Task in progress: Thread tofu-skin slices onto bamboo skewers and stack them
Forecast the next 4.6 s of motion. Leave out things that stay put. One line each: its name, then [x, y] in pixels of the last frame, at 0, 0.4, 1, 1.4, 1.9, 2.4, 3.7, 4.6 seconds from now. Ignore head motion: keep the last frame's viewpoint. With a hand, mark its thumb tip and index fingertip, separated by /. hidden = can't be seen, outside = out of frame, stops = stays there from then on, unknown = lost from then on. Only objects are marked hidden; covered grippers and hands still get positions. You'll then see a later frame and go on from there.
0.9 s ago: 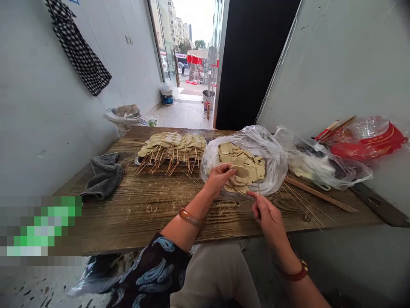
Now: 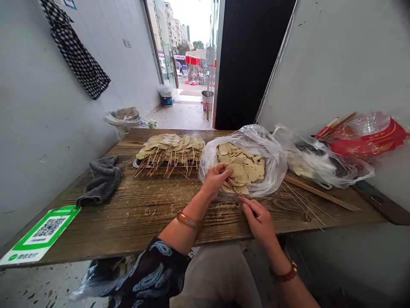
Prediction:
bamboo skewer: [240, 197] [241, 194] [241, 194] [240, 194] [241, 195] [239, 195] hidden [253, 199]
beige tofu-skin slice: [235, 170] [235, 169] [236, 169] [238, 173] [240, 176] [239, 178] [250, 184] [252, 191]
left hand: [235, 170]/[234, 169] [234, 171]/[233, 169] [236, 171]/[234, 169] [239, 174]/[237, 172] [238, 173]/[235, 170] [239, 174]/[235, 174] [251, 184]/[248, 185] [239, 175]/[240, 178]

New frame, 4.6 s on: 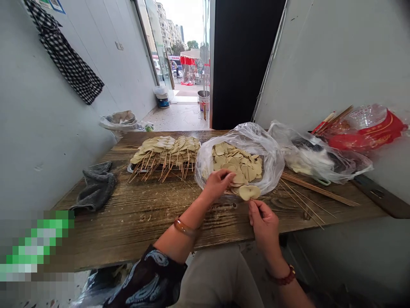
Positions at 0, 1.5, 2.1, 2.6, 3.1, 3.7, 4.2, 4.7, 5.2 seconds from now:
bamboo skewer: [250, 200] [237, 201] [236, 196] [237, 197] stops
beige tofu-skin slice: [249, 192] [236, 197] [237, 196] [238, 196] [237, 197] [239, 196] [239, 196] [241, 195] [237, 189]
beige tofu-skin slice: [236, 178] [230, 167] [229, 168] [231, 170] [231, 172] [233, 172] [234, 173] [239, 180] [234, 175]
left hand: [236, 176]/[236, 180] [225, 167]/[222, 165] [228, 170]/[226, 168] [230, 172]/[226, 170] [228, 171]/[224, 171] [232, 172]/[228, 172] [231, 174]/[229, 173] [238, 176]/[239, 177] [234, 172]/[237, 175]
right hand: [251, 203]/[246, 205] [241, 207]/[236, 211] [241, 206]/[237, 209] [242, 206]/[237, 208] [241, 208]/[236, 208] [243, 206]/[238, 207] [242, 205]/[237, 206] stops

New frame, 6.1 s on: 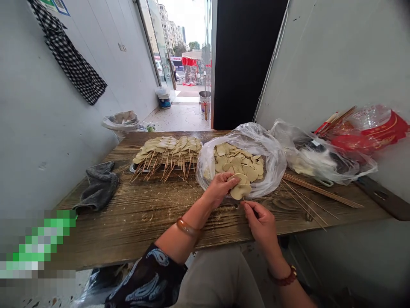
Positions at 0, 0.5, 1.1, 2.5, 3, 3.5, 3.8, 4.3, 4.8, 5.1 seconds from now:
bamboo skewer: [243, 199] [250, 201] [263, 199] [257, 198] [243, 203] stops
beige tofu-skin slice: [240, 191] [248, 195] [262, 190] [257, 191] [242, 200] stops
beige tofu-skin slice: [240, 181] [247, 184] [261, 180] [255, 181] [239, 190] stops
beige tofu-skin slice: hidden hidden [238, 179] [237, 177] [231, 167] [229, 164] [229, 168] [230, 170] [232, 173] [233, 173]
left hand: [242, 179]/[242, 182] [241, 176]/[243, 177] [233, 184]/[233, 181] [234, 178]/[230, 177] [226, 168]/[223, 165] [226, 168]/[224, 165] [230, 171]/[229, 169] [228, 170]/[226, 168] [229, 171]/[226, 170] [231, 171]/[229, 171]
right hand: [246, 205]/[240, 204] [251, 205]/[246, 204] [264, 201]/[259, 199] [258, 203]/[254, 200] [249, 210]/[243, 211] stops

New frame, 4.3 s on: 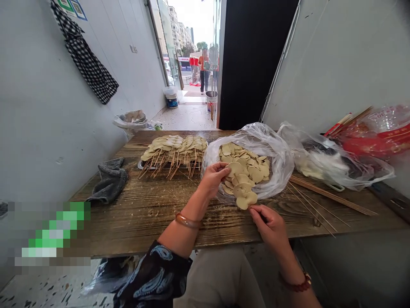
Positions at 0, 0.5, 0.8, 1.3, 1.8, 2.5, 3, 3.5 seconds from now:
beige tofu-skin slice: [235, 169] [236, 173] [238, 173] [238, 172] [243, 175] [245, 174] [241, 174] [240, 173]
left hand: [233, 169]/[230, 167] [233, 171]/[230, 170] [235, 170]/[233, 170] [235, 170]/[233, 169] [241, 176]/[238, 174] [246, 178]/[243, 176] [242, 175]/[245, 174] [242, 173]/[244, 173]

